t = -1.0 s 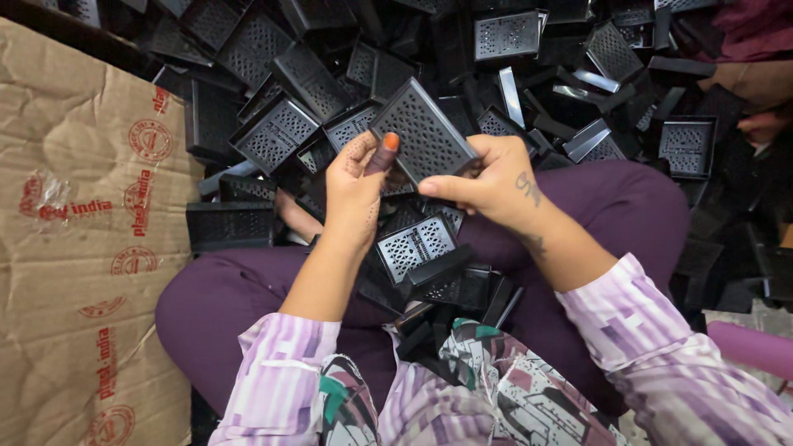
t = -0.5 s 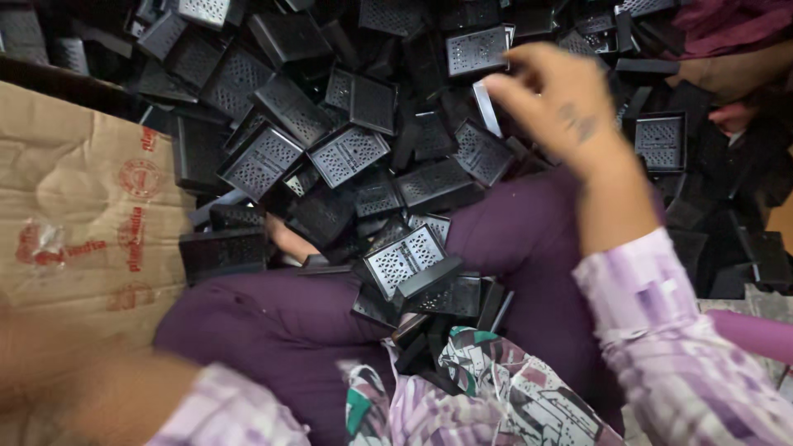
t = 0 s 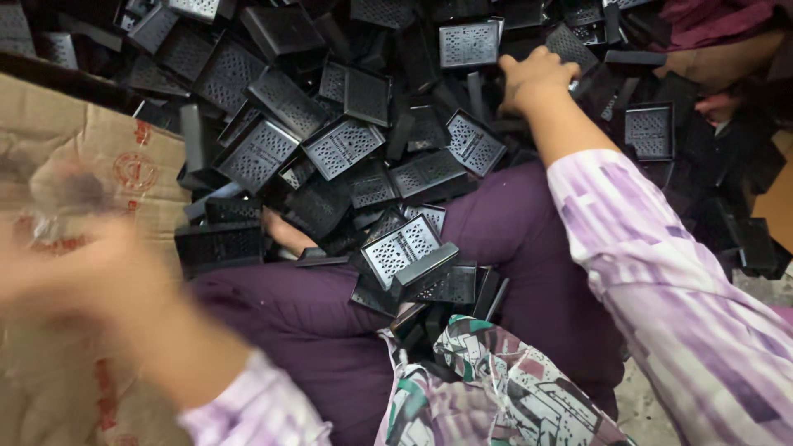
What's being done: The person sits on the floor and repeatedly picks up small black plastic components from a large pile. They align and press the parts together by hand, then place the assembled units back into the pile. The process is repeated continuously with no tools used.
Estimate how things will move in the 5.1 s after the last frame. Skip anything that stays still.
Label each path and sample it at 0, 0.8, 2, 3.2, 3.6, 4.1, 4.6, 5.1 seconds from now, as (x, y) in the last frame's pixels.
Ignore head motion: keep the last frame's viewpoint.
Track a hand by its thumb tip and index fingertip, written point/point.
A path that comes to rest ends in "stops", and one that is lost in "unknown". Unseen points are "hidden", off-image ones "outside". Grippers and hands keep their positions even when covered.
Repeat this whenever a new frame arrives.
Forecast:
black perforated plastic tray: hidden (394, 130) (417, 168) (429, 110) (408, 135) (381, 129) outside hidden
black plastic case half: hidden (363, 161) (384, 219) (383, 156) (377, 157) (364, 135) outside hidden
black perforated plastic tray: hidden (308, 132) (308, 132) (308, 132) (308, 132) (308, 132) (321, 127) (362, 147)
left hand: (139, 157)/(107, 167) (363, 165)/(362, 131) (360, 158)/(417, 148) (367, 161)/(364, 139) (402, 159)/(362, 141) (376, 161)/(333, 130) (7, 210)/outside outside
right hand: (496, 115)/(507, 61) (390, 128)/(414, 68) (413, 215)/(378, 132) (415, 153)/(425, 67) (402, 136)/(425, 96) (409, 100)/(419, 79) (346, 169)/(337, 147) (440, 199)/(438, 169)

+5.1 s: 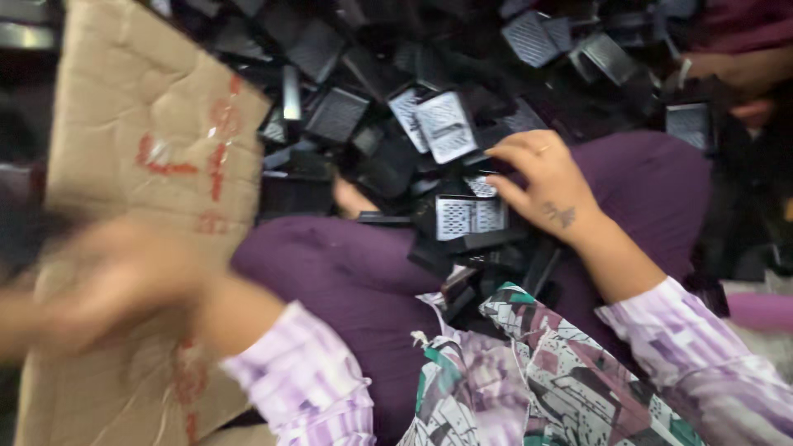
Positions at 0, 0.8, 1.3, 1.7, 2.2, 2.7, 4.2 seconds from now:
black perforated plastic tray: (471, 217) (471, 225) (469, 212) (435, 197) (437, 210) (413, 170) (438, 155)
black plastic case half: hidden hidden hidden hidden hidden outside (476, 143)
left hand: (67, 216)/(26, 248) (426, 240)/(445, 195) (430, 223)/(424, 201) (399, 215)/(397, 175) (425, 237)/(421, 202) (421, 209)/(383, 160) (453, 199)/(418, 131)
right hand: (488, 181)/(490, 151) (755, 141)/(776, 131) outside (584, 96)/(619, 38) outside (560, 13)/outside (450, 184)/(452, 153)

